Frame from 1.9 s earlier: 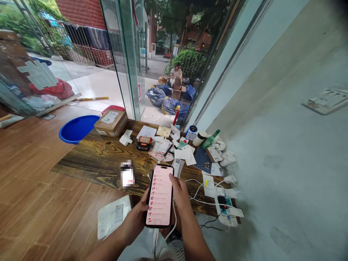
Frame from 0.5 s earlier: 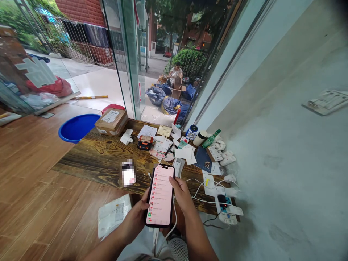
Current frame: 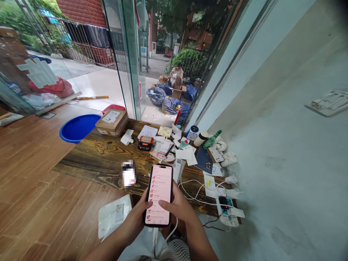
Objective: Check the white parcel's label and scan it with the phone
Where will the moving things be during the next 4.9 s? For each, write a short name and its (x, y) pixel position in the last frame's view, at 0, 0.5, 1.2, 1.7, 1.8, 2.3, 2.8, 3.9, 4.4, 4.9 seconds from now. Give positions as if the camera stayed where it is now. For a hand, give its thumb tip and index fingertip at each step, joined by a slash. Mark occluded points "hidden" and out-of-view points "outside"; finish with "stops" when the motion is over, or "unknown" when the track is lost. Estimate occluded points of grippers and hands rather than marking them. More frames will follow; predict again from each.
black smartphone with white charging cable: (159, 196) (161, 198) (163, 199) (158, 193) (159, 193) (158, 192) (158, 194) (157, 194) (156, 194) (147, 194)
left hand: (155, 201)/(153, 182) (155, 215)/(157, 183) unknown
right hand: (159, 201)/(161, 178) (170, 174)/(165, 172) (173, 177)/(167, 176) (162, 217)/(158, 189) (160, 213)/(158, 188) (158, 206)/(158, 186) (166, 198)/(169, 174) (168, 222)/(159, 190) (167, 221)/(157, 191) (153, 208)/(149, 189)

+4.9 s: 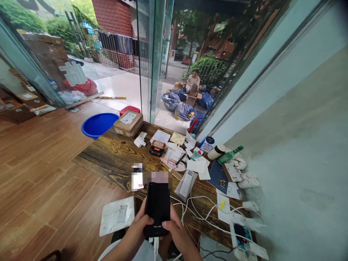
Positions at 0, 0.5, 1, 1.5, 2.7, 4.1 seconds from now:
black smartphone with white charging cable: (158, 206) (139, 196) (135, 188) (134, 187) (139, 192) (153, 197)
left hand: (153, 219)/(152, 195) (136, 200)/(136, 191) (131, 193)/(133, 183) (129, 193)/(133, 183) (130, 200)/(136, 182) (143, 210)/(147, 184)
right hand: (163, 223)/(159, 199) (142, 204)/(145, 191) (136, 198)/(139, 183) (133, 200)/(137, 183) (147, 208)/(145, 186) (154, 208)/(154, 191)

